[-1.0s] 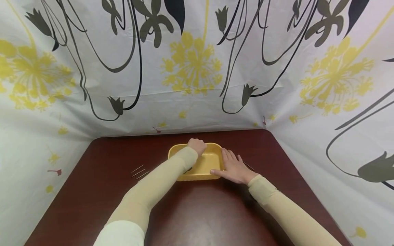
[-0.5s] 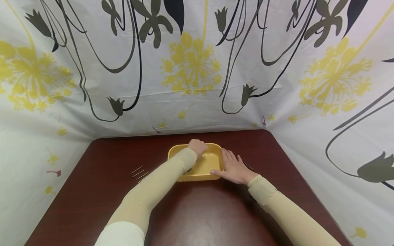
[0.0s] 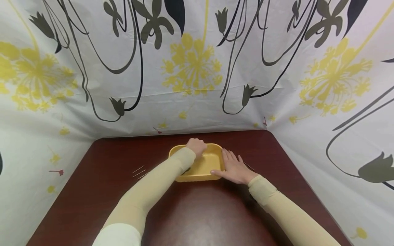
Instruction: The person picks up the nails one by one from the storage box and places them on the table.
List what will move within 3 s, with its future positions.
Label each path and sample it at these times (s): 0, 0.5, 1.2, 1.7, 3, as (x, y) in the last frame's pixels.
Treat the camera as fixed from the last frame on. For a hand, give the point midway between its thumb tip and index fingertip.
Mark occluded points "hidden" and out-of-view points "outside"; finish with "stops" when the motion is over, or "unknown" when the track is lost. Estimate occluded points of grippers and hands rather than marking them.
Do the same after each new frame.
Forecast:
thin metal nail: hidden (206, 151) (200, 152) (186, 151) (153, 173)
left hand: (204, 152) (205, 153) (202, 153) (188, 154) (152, 174)

